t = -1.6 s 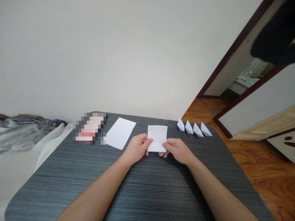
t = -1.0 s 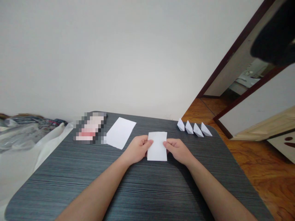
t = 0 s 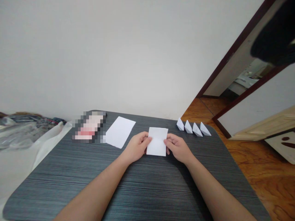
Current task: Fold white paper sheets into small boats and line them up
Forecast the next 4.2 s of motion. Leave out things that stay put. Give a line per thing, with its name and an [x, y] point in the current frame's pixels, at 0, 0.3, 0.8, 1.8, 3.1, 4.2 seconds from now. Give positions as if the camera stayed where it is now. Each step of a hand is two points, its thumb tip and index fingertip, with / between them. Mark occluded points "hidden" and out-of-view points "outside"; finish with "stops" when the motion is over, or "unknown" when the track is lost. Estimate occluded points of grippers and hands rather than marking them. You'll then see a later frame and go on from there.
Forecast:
folded white paper: [157, 142] [156, 144] [157, 145] [155, 142] [156, 142] [153, 150]
left hand: [152, 138]/[154, 141] [150, 137]/[153, 137] [153, 140]/[154, 140] [150, 137]/[151, 134] [150, 137]/[151, 135] [154, 142]/[155, 148]
right hand: [164, 141]/[161, 140] [166, 141]/[160, 137] [167, 141]/[160, 142] [163, 142]/[161, 146] [161, 145]/[161, 145] [158, 152]/[159, 153]

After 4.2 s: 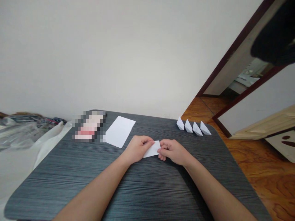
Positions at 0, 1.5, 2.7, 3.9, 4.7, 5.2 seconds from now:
folded white paper: [153, 149] [153, 156] [152, 154] [155, 144] [154, 145] [152, 146]
left hand: [154, 142]/[155, 147] [156, 147]/[154, 155] [154, 142]/[155, 149] [149, 137]/[153, 140] [151, 141]/[152, 148] [152, 140]/[153, 146]
right hand: [158, 151]/[159, 152] [160, 147]/[159, 152] [159, 150]/[160, 155] [164, 142]/[165, 149] [158, 138]/[157, 142] [157, 139]/[157, 145]

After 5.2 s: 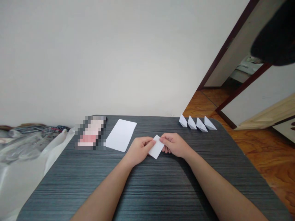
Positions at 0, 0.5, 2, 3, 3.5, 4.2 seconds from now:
folded white paper: [156, 147] [155, 154] [156, 141] [153, 143] [153, 146] [153, 146]
left hand: [155, 141]/[157, 148] [156, 141]/[153, 151] [152, 137]/[154, 143] [151, 136]/[153, 139] [130, 129]/[125, 122] [128, 129]/[123, 123]

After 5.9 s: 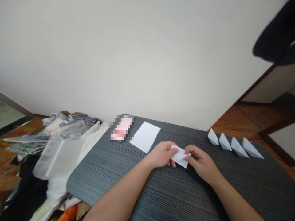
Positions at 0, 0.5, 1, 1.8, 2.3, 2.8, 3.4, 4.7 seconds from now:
right hand: [185, 157]/[185, 155] [186, 156]/[186, 156] [184, 155]/[186, 159] [187, 153]/[185, 155] [187, 152]/[186, 156] stops

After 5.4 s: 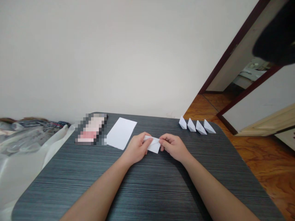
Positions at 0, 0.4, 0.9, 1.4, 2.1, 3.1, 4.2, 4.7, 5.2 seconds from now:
left hand: [152, 139]/[153, 141] [152, 139]/[153, 141] [153, 139]/[154, 142] [154, 140]/[154, 142] [156, 142]/[154, 136] [154, 142]/[154, 136] [153, 143]/[154, 135] [152, 140]/[152, 134] [152, 140]/[151, 132]

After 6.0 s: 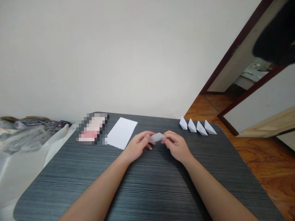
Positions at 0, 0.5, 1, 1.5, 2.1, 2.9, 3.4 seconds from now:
folded white paper: [157, 138] [155, 141] [153, 143] stops
left hand: [151, 135]/[156, 136] [155, 142]/[156, 147] [153, 139]/[154, 140] stops
right hand: [164, 139]/[162, 142] [162, 139]/[158, 141] [162, 142]/[156, 140] [161, 143]/[156, 136] [162, 139]/[160, 146] stops

